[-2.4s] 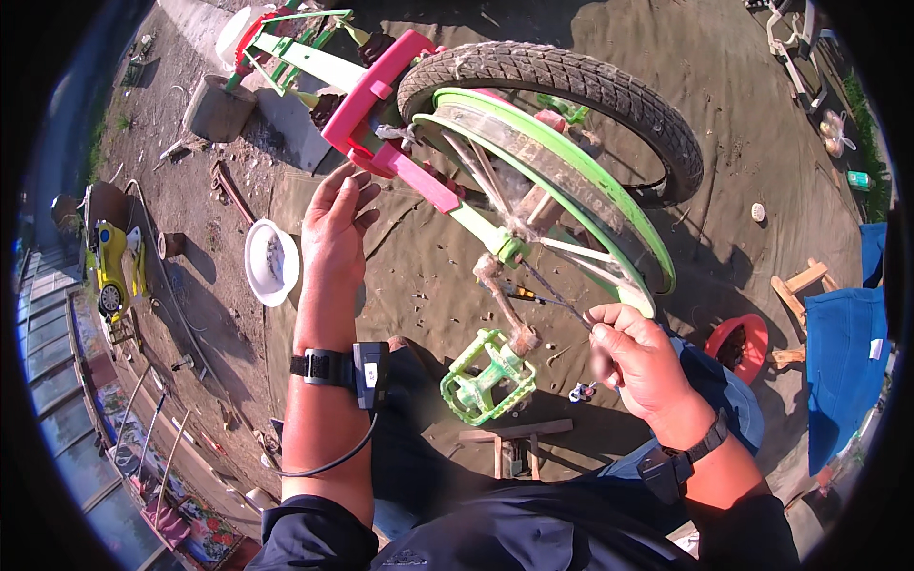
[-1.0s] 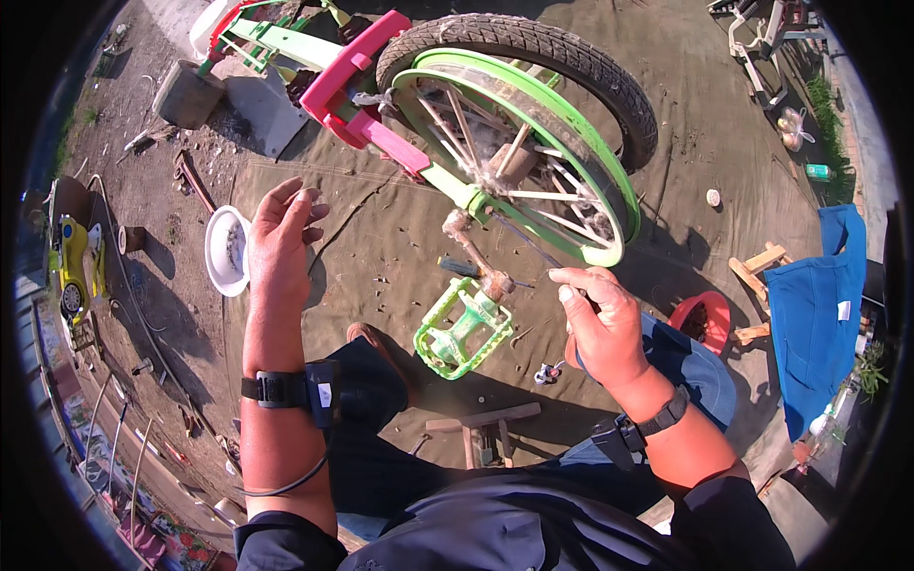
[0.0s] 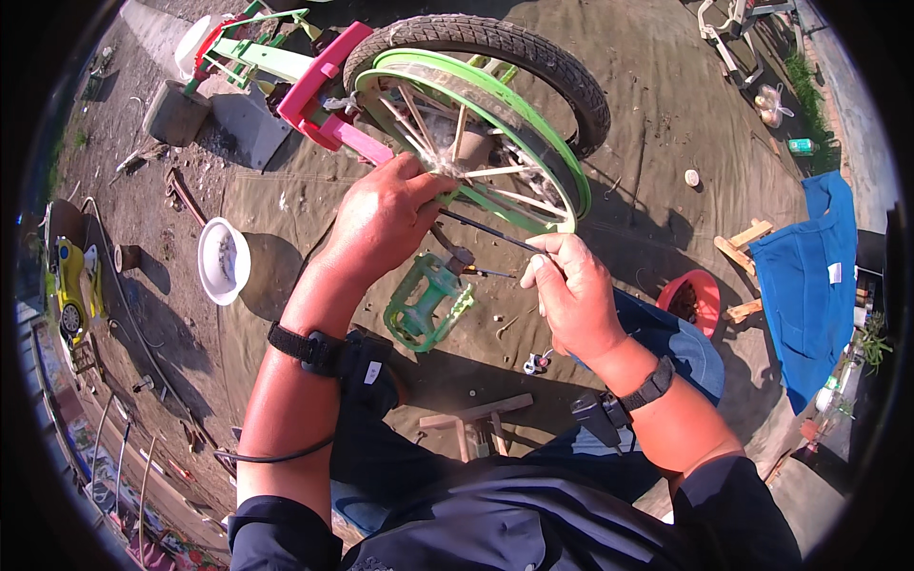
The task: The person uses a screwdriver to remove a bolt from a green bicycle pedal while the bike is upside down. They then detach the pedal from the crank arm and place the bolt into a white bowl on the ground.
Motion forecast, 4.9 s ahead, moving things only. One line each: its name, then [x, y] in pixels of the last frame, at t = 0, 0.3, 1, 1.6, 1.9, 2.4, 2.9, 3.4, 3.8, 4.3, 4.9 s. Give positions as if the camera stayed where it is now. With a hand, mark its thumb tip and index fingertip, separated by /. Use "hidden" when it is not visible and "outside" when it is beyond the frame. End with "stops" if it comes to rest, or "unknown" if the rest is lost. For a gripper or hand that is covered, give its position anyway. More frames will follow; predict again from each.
long metal hex key: [497, 234] [510, 229] [510, 233] [510, 233] [511, 233] [537, 267] [558, 372] hidden hidden hidden hidden
curved green metal bracket: hidden hidden hidden hidden [463, 198] [327, 145] [246, 231] [384, 367] [394, 362] [378, 365] [391, 341]
left hand: [432, 207]/[445, 186] [441, 202]/[451, 185] [442, 202]/[444, 187] [444, 202]/[446, 192] [452, 202]/[457, 187] [286, 151]/[290, 133] [237, 254]/[243, 221] [377, 384]/[393, 365] [386, 379]/[403, 359] [388, 376]/[404, 363] [383, 360]/[383, 348]
right hand: [541, 259]/[534, 250] [554, 256]/[546, 249] [554, 256]/[544, 249] [554, 256]/[544, 248] [558, 255]/[547, 248] [595, 248]/[578, 245] [555, 288]/[553, 313] [424, 418]/[399, 361] [412, 403]/[395, 360] [413, 383]/[392, 369] [412, 386]/[406, 345]

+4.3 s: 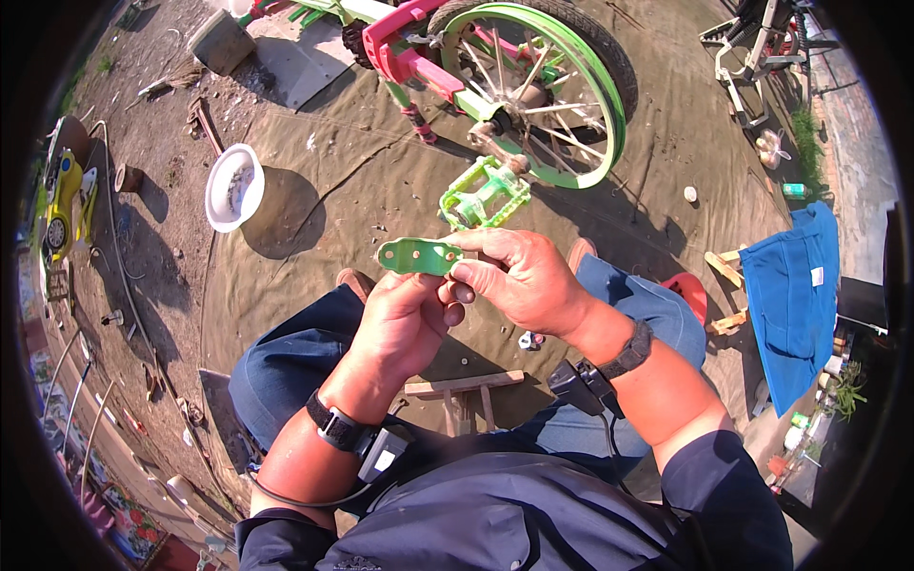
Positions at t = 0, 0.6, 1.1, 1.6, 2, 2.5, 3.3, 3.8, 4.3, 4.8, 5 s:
long metal hex key: hidden hidden hidden [485, 294] [499, 291] [497, 294] [460, 301] [442, 247] [408, 291] [424, 301] [460, 294]
curved green metal bracket: [418, 257] [437, 238] [445, 227] [460, 203] [462, 199] [466, 191] [413, 199] [382, 260] stops
small metal bolt: hidden hidden hidden [442, 256] [484, 290] hidden hidden hidden [399, 261] [175, 208] hidden
left hand: [432, 263]/[448, 256] [425, 251]/[427, 241] [440, 257]/[433, 245] [426, 260]/[440, 252] [477, 290]/[485, 282] [498, 307]/[493, 301] [444, 339]/[446, 340] [446, 273]/[449, 268] [373, 228]/[412, 234] [173, 218]/[176, 200] [191, 245]/[191, 233]
right hand: [461, 267]/[439, 254] [452, 281]/[452, 239] [460, 257]/[458, 227] [479, 231]/[461, 208] [479, 229]/[463, 205] [479, 221]/[465, 201] [405, 235]/[396, 206] [437, 248]/[410, 259] [405, 254]/[371, 250] [425, 257]/[394, 257] [451, 273]/[429, 278]

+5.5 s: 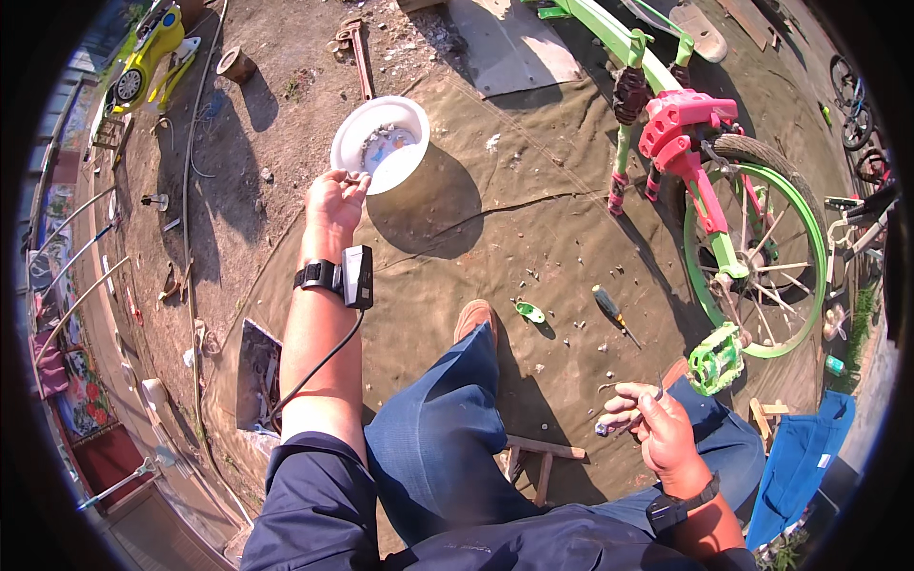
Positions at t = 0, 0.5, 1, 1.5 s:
long metal hex key: [643, 407] [647, 406] [801, 384] [793, 342]
left hand: [341, 176]/[346, 171] [306, 182]/[308, 174] [641, 270]/[627, 228] [702, 379]/[677, 314]
right hand: [647, 393]/[620, 390] [651, 394]/[621, 391] [787, 396]/[775, 381] [785, 337]/[780, 324]

